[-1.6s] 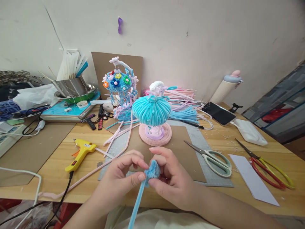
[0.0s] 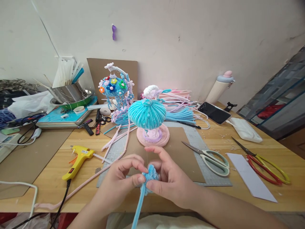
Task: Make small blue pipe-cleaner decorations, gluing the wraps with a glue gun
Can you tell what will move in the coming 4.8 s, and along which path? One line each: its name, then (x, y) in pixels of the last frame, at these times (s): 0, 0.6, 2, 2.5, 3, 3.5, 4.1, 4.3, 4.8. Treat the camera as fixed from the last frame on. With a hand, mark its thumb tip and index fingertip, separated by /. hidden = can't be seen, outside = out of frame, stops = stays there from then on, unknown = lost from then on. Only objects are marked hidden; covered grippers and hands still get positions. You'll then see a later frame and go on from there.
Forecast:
light blue pipe-cleaner decoration with long tail: (151, 177) (150, 172) (149, 173) (151, 176) (150, 168) (146, 170) (146, 171) (145, 170) (147, 173)
left hand: (146, 177)/(147, 174) (142, 170)/(141, 166) (137, 156)/(135, 158) (128, 145)/(128, 159) (135, 157)/(138, 145) (146, 172)/(142, 170) (148, 178)/(146, 174) (146, 179)/(148, 175) (149, 184)/(149, 179)
right hand: (147, 185)/(146, 152) (146, 184)/(147, 151) (147, 183)/(138, 155) (148, 189)/(149, 148) (150, 177)/(151, 158) (147, 179)/(149, 164) (154, 172)/(152, 169) (153, 171)/(151, 169) (156, 173)/(155, 175)

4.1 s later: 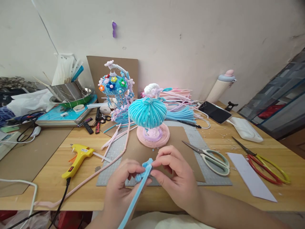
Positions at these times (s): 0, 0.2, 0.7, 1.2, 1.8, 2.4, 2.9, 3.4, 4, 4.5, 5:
light blue pipe-cleaner decoration with long tail: (145, 170) (145, 169) (146, 172) (146, 172) (133, 165) (131, 177) (120, 187) (134, 198) (152, 213) (143, 205) (139, 178)
left hand: (147, 177)/(146, 173) (146, 178)/(148, 174) (148, 183)/(149, 178) (142, 175)/(139, 173) (128, 168)/(126, 164) (122, 168)/(129, 166) (114, 177)/(119, 181) unknown
right hand: (154, 171)/(152, 168) (153, 170)/(151, 168) (156, 172)/(155, 175) (159, 170)/(158, 174) (165, 150)/(164, 165) (154, 158)/(155, 162) (157, 146)/(162, 157) (152, 156)/(146, 166) (147, 166)/(152, 175) (166, 137)/(172, 147) (152, 161)/(150, 159)

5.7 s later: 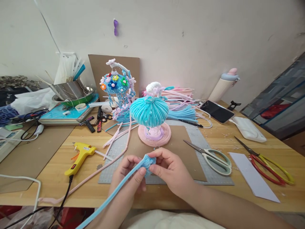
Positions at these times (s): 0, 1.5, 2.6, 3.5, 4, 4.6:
light blue pipe-cleaner decoration with long tail: (148, 164) (144, 168) (144, 166) (144, 173) (143, 182) (143, 175)
left hand: (148, 165)/(141, 165) (143, 172)/(142, 159) (144, 173)/(142, 166) (138, 173)/(140, 172) (133, 167)/(132, 168) (96, 157)/(91, 155)
right hand: (148, 169)/(148, 160) (145, 170)/(144, 160) (144, 169)/(141, 160) (145, 174)/(139, 164) (145, 183)/(137, 173) (146, 174)/(138, 165)

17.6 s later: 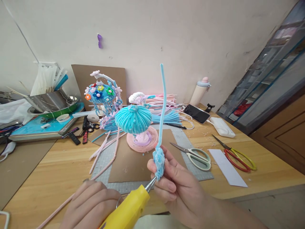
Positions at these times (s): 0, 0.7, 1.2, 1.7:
light blue pipe-cleaner decoration with long tail: (159, 163) (156, 164) (137, 182) (133, 196)
right hand: (163, 160)/(160, 150) (159, 161)/(157, 150) (141, 183)/(135, 170) (138, 196)/(129, 182)

